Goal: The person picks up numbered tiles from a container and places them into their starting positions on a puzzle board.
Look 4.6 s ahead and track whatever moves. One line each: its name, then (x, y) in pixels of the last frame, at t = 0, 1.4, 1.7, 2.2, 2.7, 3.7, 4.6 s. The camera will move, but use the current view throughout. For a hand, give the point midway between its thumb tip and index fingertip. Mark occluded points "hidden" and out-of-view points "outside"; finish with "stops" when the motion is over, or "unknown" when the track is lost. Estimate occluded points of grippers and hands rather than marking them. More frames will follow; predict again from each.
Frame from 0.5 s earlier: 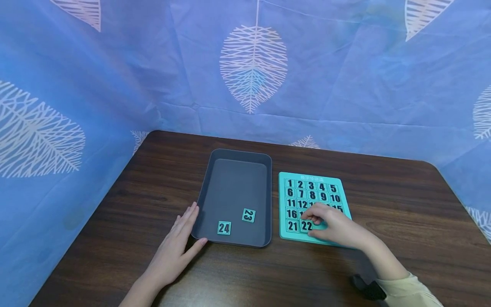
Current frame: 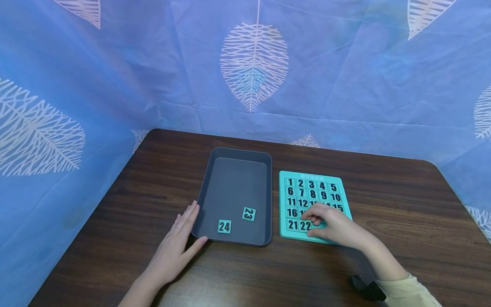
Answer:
turquoise tile numbered 23: (249, 214) (249, 214) (249, 214) (247, 215) (243, 217) (250, 211) (317, 222)
right hand: (309, 229) (262, 209) (252, 214) (248, 218) (244, 219) (254, 213) (320, 224)

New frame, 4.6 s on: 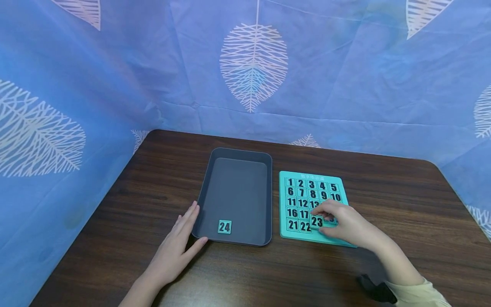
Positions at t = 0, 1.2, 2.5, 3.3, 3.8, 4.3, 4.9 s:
turquoise tile numbered 24: (224, 227) (224, 227) (224, 227) (224, 227) (224, 226) (239, 214) (300, 208)
right hand: (320, 224) (323, 229) (270, 217) (229, 224) (229, 229) (244, 217) (304, 211)

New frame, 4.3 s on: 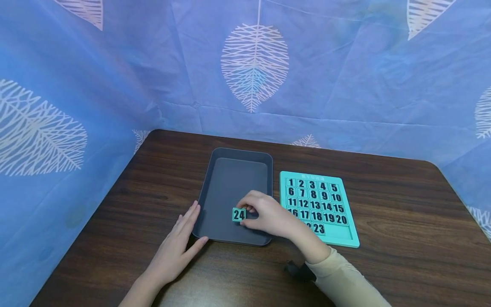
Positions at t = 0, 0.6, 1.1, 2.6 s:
turquoise tile numbered 24: (239, 214) (301, 208) (331, 223) (332, 229)
right hand: (244, 217) (305, 211) (336, 225) (338, 230)

